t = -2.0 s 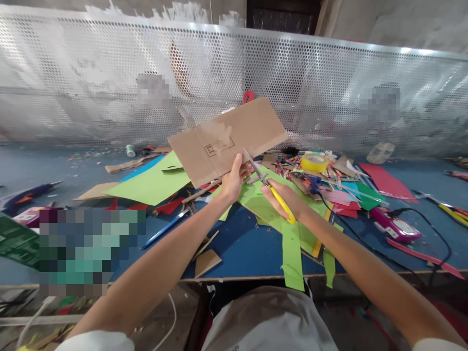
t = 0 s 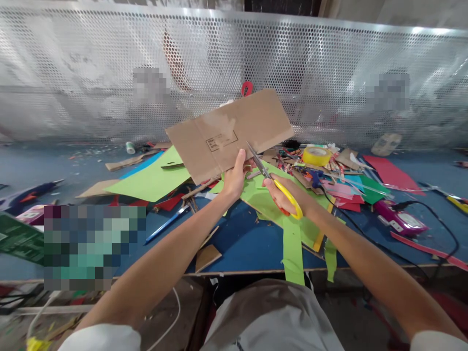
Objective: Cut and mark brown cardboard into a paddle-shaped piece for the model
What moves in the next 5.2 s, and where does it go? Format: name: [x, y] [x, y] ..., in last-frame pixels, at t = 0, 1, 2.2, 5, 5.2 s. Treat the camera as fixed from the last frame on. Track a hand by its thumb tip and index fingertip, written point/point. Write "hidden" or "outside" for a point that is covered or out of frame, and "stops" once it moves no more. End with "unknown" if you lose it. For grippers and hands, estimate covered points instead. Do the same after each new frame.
large brown cardboard sheet with printed stamp: [229, 134] [227, 131] [214, 129] [225, 109] [206, 109]
left hand: [243, 148]/[250, 160] [241, 145]/[249, 159] [236, 142]/[244, 156] [242, 146]/[238, 144] [230, 143]/[229, 142]

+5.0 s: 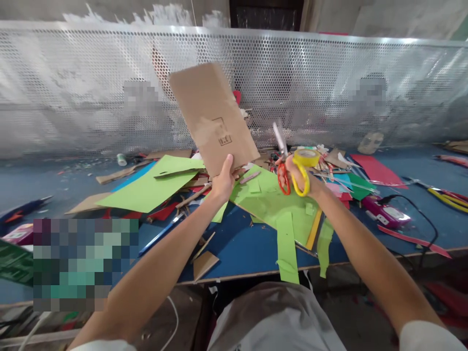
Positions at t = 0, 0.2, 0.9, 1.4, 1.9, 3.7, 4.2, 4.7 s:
large brown cardboard sheet with printed stamp: [214, 119] [196, 119] [192, 118] [191, 117] [196, 119] [201, 120] [203, 119] [210, 109]
scissors with yellow and red handles: hidden [269, 179] [264, 181] [265, 180] [265, 181] [265, 182] [265, 183] [278, 173]
left hand: [233, 153]/[229, 151] [221, 150]/[221, 149] [222, 152]/[217, 151] [223, 153]/[218, 151] [223, 152]/[216, 149] [227, 153]/[221, 152] [230, 154]/[227, 155] [234, 157]/[230, 147]

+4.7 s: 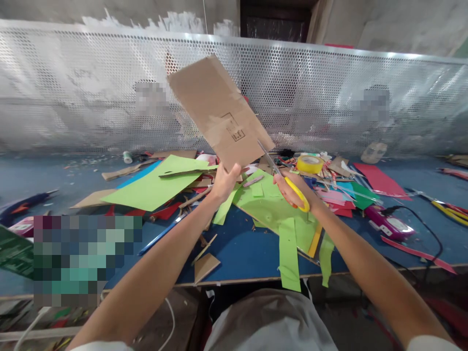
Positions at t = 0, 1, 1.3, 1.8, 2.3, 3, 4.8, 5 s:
large brown cardboard sheet with printed stamp: [220, 113] [222, 128] [222, 130] [224, 129] [228, 131] [230, 131] [235, 130] [236, 132]
left hand: [240, 160]/[236, 150] [238, 157]/[232, 151] [238, 157]/[231, 151] [241, 160]/[235, 152] [244, 162]/[239, 155] [244, 163]/[240, 156] [249, 165]/[245, 157] [250, 167]/[247, 159]

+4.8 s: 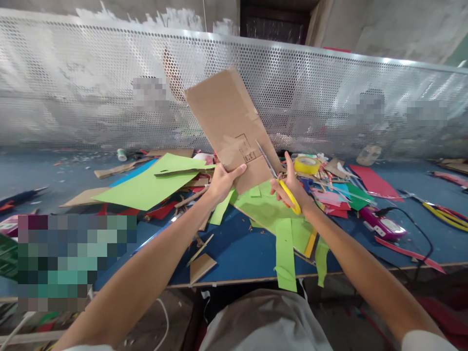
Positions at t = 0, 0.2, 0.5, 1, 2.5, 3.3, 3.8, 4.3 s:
large brown cardboard sheet with printed stamp: [233, 130] [234, 132] [236, 134] [237, 142] [232, 144] [233, 143] [233, 141] [232, 135]
left hand: [247, 165]/[243, 158] [248, 167]/[244, 159] [250, 168]/[246, 158] [243, 159]/[241, 157] [238, 156]/[237, 155] [240, 159]/[240, 157] [241, 157]/[239, 155] [240, 154]/[237, 152]

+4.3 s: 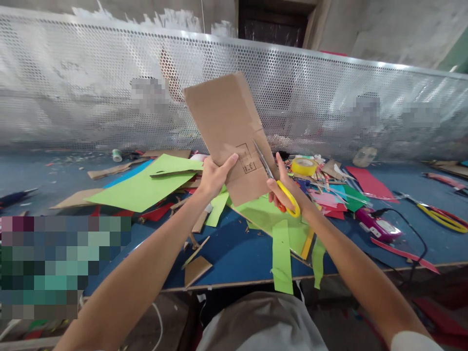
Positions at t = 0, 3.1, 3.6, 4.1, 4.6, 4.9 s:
large brown cardboard sheet with printed stamp: [229, 137] [213, 141] [225, 158] [216, 151] [230, 159] [256, 186]
scissors with yellow and red handles: [277, 183] [273, 186] [289, 201] [286, 208] stops
narrow brown cardboard strip: hidden [260, 183] [260, 183] [261, 180] [270, 167] [289, 156]
left hand: [237, 155]/[234, 153] [220, 149]/[217, 148] [221, 158]/[214, 150] [207, 150]/[211, 147] [224, 157]/[224, 156] [251, 177]/[243, 166]
right hand: [263, 181]/[278, 156] [265, 178]/[268, 189] [281, 200]/[287, 198] [259, 183]/[263, 176] [267, 167]/[268, 163] [282, 161]/[288, 146]

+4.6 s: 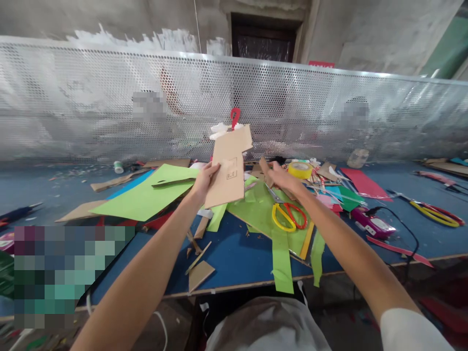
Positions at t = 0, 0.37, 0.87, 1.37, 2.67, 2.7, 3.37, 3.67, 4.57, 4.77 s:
large brown cardboard sheet with printed stamp: [229, 166] [255, 190] [253, 208] stops
narrow brown cardboard strip: [267, 172] [284, 161] [271, 172] [266, 177] [261, 179] [261, 179] [260, 180] [262, 175] [248, 173] [249, 172]
curved green paper model with cardboard base: [186, 175] [186, 175] [186, 175] [186, 175] [191, 174] [190, 174] hidden hidden [192, 151] [193, 151]
left hand: [222, 164]/[223, 163] [249, 182]/[241, 172] [210, 172]/[209, 178] unknown
right hand: [264, 172]/[265, 168] [278, 166]/[283, 151] [266, 177]/[263, 168] [263, 182]/[259, 171] [260, 188]/[255, 175] [260, 188]/[255, 175] [260, 189]/[255, 175] [261, 183]/[263, 162] [248, 184]/[253, 182] [250, 181]/[256, 181]

